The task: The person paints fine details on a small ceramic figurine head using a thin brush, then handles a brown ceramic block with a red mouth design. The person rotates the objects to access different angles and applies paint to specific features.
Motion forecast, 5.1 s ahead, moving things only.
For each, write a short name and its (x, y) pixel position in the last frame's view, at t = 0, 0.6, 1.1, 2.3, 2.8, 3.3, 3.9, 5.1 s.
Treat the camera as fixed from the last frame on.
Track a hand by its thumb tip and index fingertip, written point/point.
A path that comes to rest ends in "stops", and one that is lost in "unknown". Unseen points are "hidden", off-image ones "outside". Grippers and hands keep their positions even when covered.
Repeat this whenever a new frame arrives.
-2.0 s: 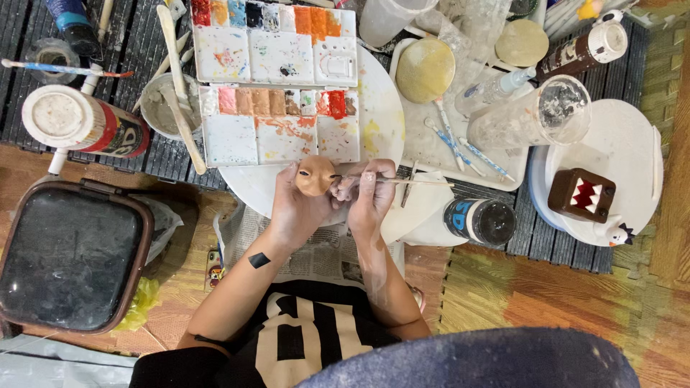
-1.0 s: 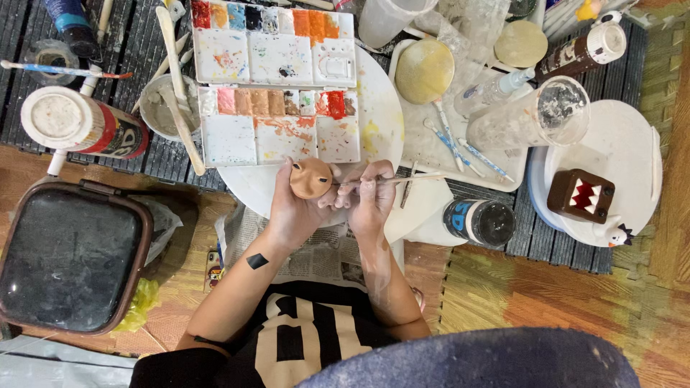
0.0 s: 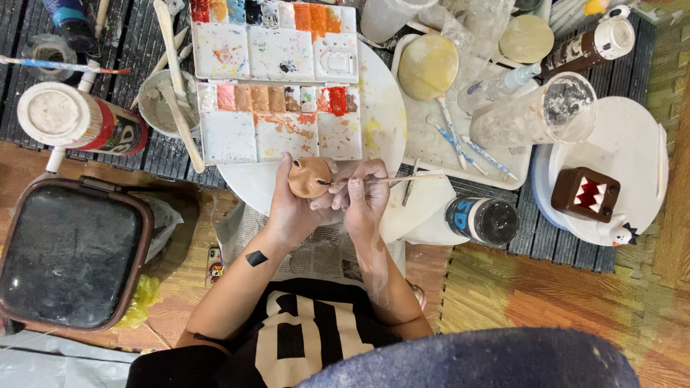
thin wooden paintbrush: (385, 180) (386, 178) (387, 180) (391, 180) (404, 185) (403, 185) (403, 185) (400, 174)
left hand: (282, 153)/(334, 169) (282, 151)/(335, 169) (282, 152)/(334, 169) (292, 161)/(333, 164) (297, 165)/(335, 163) stops
right hand: (355, 179)/(357, 177) (364, 178)/(362, 177) (359, 177)/(359, 176) (388, 182)/(375, 178) (379, 185)/(372, 177) (375, 183)/(370, 177) (376, 184)/(371, 177) (402, 171)/(385, 172)

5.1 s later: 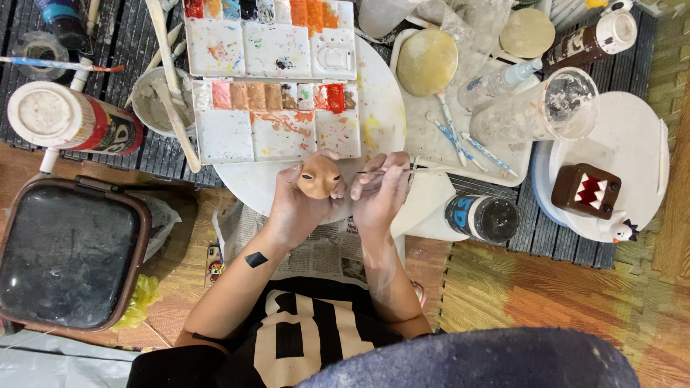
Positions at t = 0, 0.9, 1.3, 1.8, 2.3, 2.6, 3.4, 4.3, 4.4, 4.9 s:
thin wooden paintbrush: (399, 170) (399, 179) (397, 176) (392, 191) (391, 188) (390, 185) (398, 178) (403, 191) stops
left hand: (296, 163)/(334, 158) (293, 163)/(333, 160) (292, 162)/(336, 164) (290, 157)/(333, 181) (291, 158)/(334, 177) (291, 159)/(333, 177) (299, 166)/(339, 165) (313, 172)/(337, 149) stops
right hand: (401, 167)/(384, 169) (376, 180)/(368, 174) (385, 177)/(375, 173) (364, 195)/(367, 188) (358, 189)/(363, 186) (357, 186)/(361, 183) (390, 177)/(379, 176) (363, 186)/(367, 183) stops

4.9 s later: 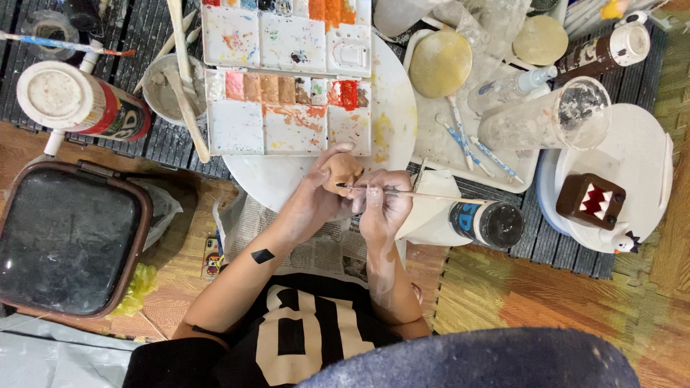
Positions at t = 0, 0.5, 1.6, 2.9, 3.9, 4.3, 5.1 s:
thin wooden paintbrush: (415, 194) (416, 195) (416, 196) (425, 180) (419, 179) (410, 177) (410, 178)
left hand: (327, 170)/(349, 147) (325, 168)/(349, 148) (326, 167)/(349, 145) (312, 162)/(356, 167) (313, 167)/(348, 165) (309, 163)/(347, 167) (308, 164)/(348, 156)
right hand: (372, 187)/(375, 182) (374, 187)/(378, 183) (376, 188)/(378, 183) (416, 181)/(409, 178) (413, 178)/(400, 174) (391, 176)/(384, 172) (387, 175)/(383, 172)

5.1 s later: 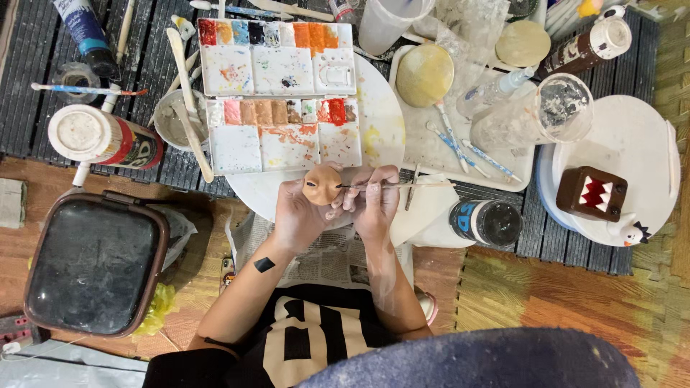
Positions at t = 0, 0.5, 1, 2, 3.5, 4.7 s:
left hand: (300, 178)/(338, 169) (300, 179)/(338, 171) (302, 177)/(340, 179) (299, 174)/(342, 182) (295, 168)/(341, 191) (311, 178)/(342, 163)
right hand: (374, 184)/(371, 181) (371, 185)/(369, 182) (376, 182)/(371, 179) (365, 186)/(365, 184) (383, 181)/(378, 180) (389, 172)/(389, 166)

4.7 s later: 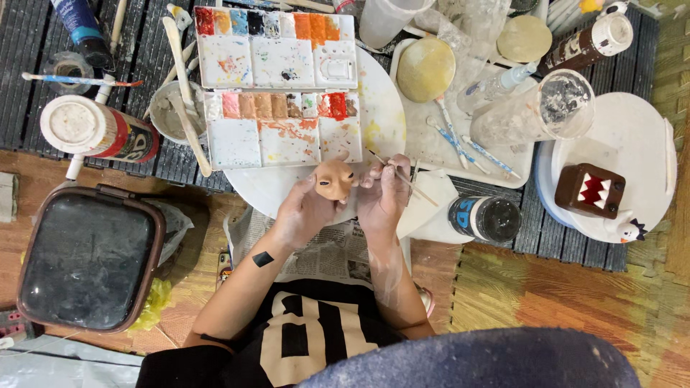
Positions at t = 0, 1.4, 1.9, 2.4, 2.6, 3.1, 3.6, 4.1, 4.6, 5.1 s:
left hand: (311, 175)/(342, 159) (309, 178)/(339, 155) (303, 172)/(334, 149) (299, 170)/(338, 160) (298, 169)/(338, 163) (299, 167)/(335, 158) (306, 175)/(332, 150) (314, 181)/(335, 150) (316, 181)/(335, 149) (309, 176)/(335, 148)
right hand: (390, 169)/(390, 162) (402, 169)/(395, 166) (406, 171)/(394, 165) (403, 169)/(394, 160) stops

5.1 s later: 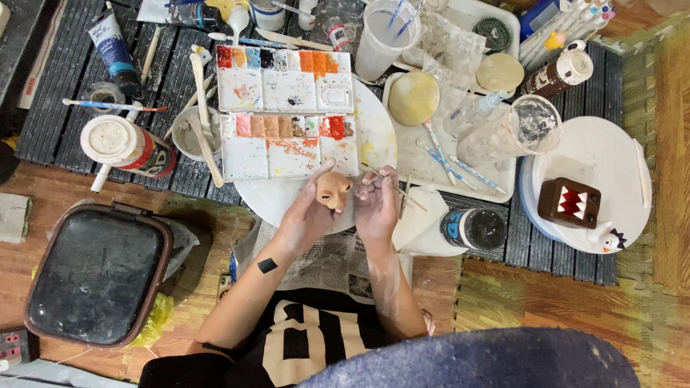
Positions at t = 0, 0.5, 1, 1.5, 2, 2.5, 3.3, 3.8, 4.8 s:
tan ceramic figurine head: (332, 191) (330, 192) (334, 185) (331, 180) (334, 182) (377, 166) (414, 118) (423, 119) (423, 121)
thin wooden paintbrush: (395, 188) (395, 188) (393, 188) (383, 204) (371, 203) (394, 212) (429, 174) (442, 175) (444, 170)
left hand: (310, 182)/(333, 162) (308, 180)/(333, 164) (312, 181)/(333, 156) (311, 178)/(334, 156) (312, 175)/(343, 165) (319, 186)/(345, 168) (344, 222)/(343, 200) (333, 219)/(334, 220) (336, 210)/(337, 210)
right hand: (388, 178)/(381, 172) (388, 178)/(381, 173) (391, 173)/(381, 162) (379, 199)/(371, 186) (325, 203)/(360, 186) (364, 182)/(398, 176) (399, 137)/(440, 135) (406, 137)/(448, 134) (406, 136)/(448, 135)

